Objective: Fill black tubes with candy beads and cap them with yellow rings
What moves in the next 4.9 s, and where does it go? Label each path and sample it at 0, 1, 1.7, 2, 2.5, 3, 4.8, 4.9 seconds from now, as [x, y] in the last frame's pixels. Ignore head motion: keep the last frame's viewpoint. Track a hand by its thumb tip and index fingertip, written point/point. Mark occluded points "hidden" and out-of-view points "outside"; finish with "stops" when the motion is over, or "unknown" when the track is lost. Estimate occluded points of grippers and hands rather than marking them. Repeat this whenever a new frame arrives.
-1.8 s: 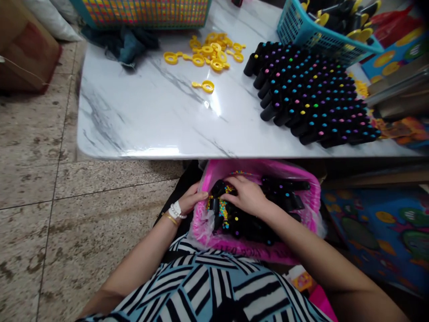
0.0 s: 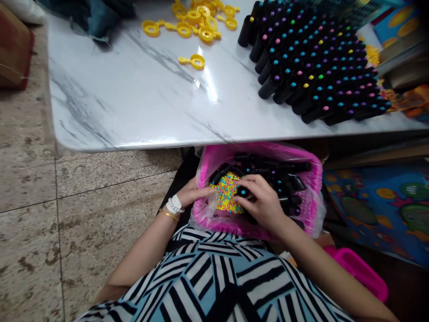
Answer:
pink plastic basket with candy beads and tubes: [258, 192] [244, 196] [246, 197] [239, 202] [243, 201] [244, 195] hidden hidden
black tube with blue dot: [244, 191] [234, 194] [244, 187] [296, 140] [292, 108] stops
black tube with purple dot: hidden hidden hidden hidden hidden hidden [278, 121] [279, 107]
left hand: [214, 191]/[219, 174] [196, 197]/[198, 179] [203, 195]/[206, 189] [196, 198]/[198, 197] [195, 200]/[199, 193] [191, 201]/[199, 191] unknown
right hand: [240, 195]/[237, 183] [236, 200]/[234, 189] [242, 197]/[242, 183] [287, 149]/[295, 139] [266, 152]/[261, 151] [216, 202]/[213, 200] [278, 127]/[282, 131] [278, 119]/[283, 133]

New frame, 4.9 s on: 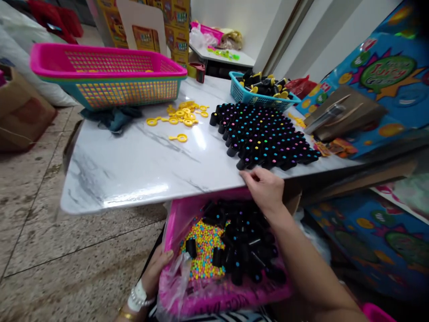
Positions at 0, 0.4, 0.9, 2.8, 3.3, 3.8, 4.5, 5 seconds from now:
pink plastic basket with candy beads and tubes: hidden [229, 245] [229, 242] hidden hidden hidden [239, 236] [233, 241]
black tube with yellow dot: hidden hidden hidden hidden hidden hidden [201, 258] [213, 248]
right hand: [244, 173]/[251, 182] [209, 245]/[204, 232] [203, 248]/[199, 246] [227, 221]/[224, 212] [218, 222]/[217, 210] [221, 223]/[213, 210] [206, 258]/[199, 262] [218, 250]/[208, 239]

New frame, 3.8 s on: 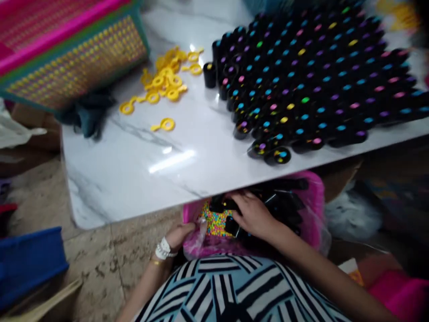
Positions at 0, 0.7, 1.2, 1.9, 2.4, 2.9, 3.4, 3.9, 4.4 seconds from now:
pink plastic basket with candy beads and tubes: hidden [250, 234] [244, 236] [236, 238] [242, 231] [244, 236] [240, 238] stops
black tube with yellow dot: hidden [213, 244] [222, 242] [247, 175] [242, 155] stops
black tube with blue dot: hidden hidden hidden hidden hidden hidden [211, 241] [225, 219] [227, 160]
right hand: [233, 211]/[224, 198] [218, 245]/[213, 246] [227, 243]/[217, 233] [245, 188]/[256, 178] [234, 217]/[226, 209] [215, 226]/[214, 221] [214, 244]/[209, 242] [224, 228]/[222, 216] [223, 217]/[232, 220]

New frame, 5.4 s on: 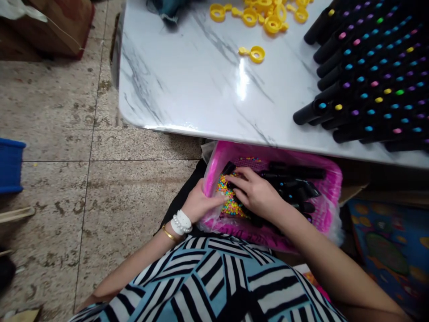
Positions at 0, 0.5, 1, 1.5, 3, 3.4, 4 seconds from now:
pink plastic basket with candy beads and tubes: [271, 197] [277, 196] [278, 198] [274, 199] [256, 205] [269, 202] [268, 199]
black tube with purple dot: hidden hidden [232, 202] [252, 195] [319, 138] [318, 125] [318, 125]
left hand: [230, 199]/[217, 178] [222, 206]/[219, 202] [215, 204]/[214, 202] [214, 199]/[215, 199] [211, 189]/[212, 176] [219, 196]/[219, 176] [217, 201]/[220, 176]
right hand: [237, 188]/[230, 180] [232, 200]/[232, 199] [235, 205]/[227, 201] [253, 196]/[246, 189] [316, 144]/[327, 138] [273, 179]/[271, 178] [233, 193]/[228, 182]

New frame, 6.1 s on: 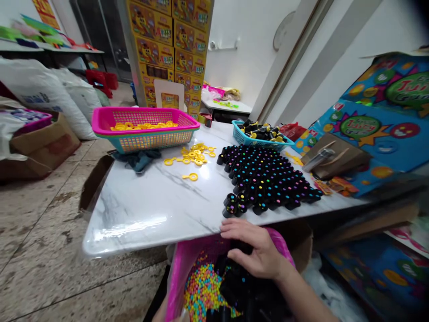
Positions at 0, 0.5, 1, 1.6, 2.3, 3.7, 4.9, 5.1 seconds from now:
black tube with colored dot: [229, 211] [242, 200] [246, 204] [246, 204] [246, 204] hidden hidden hidden
black tube with purple dot: hidden hidden hidden hidden [213, 295] [234, 202] stops
black tube with blue dot: hidden hidden hidden hidden hidden [210, 293] [223, 288] [224, 288]
right hand: [230, 251]/[223, 235] [223, 228]/[218, 198] [232, 245]/[222, 223] [231, 276]/[221, 267] [218, 306]/[214, 286] [208, 300]/[207, 280] [229, 292]/[217, 283] [230, 289]/[219, 279]

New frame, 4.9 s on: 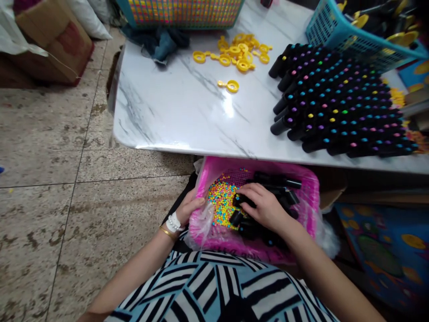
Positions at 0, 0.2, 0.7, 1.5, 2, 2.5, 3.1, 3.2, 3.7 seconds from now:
black tube with blue dot: [240, 199] [241, 199] [240, 200] [230, 192] [238, 193] [251, 191] [247, 192] [246, 193] [262, 189]
right hand: [244, 203]/[235, 195] [247, 202]/[238, 193] [246, 203]/[239, 194] [229, 196]/[224, 190] [237, 201]/[234, 191] [255, 195]/[251, 188] [251, 196]/[245, 189] [251, 195]/[245, 189] [261, 195]/[265, 184]

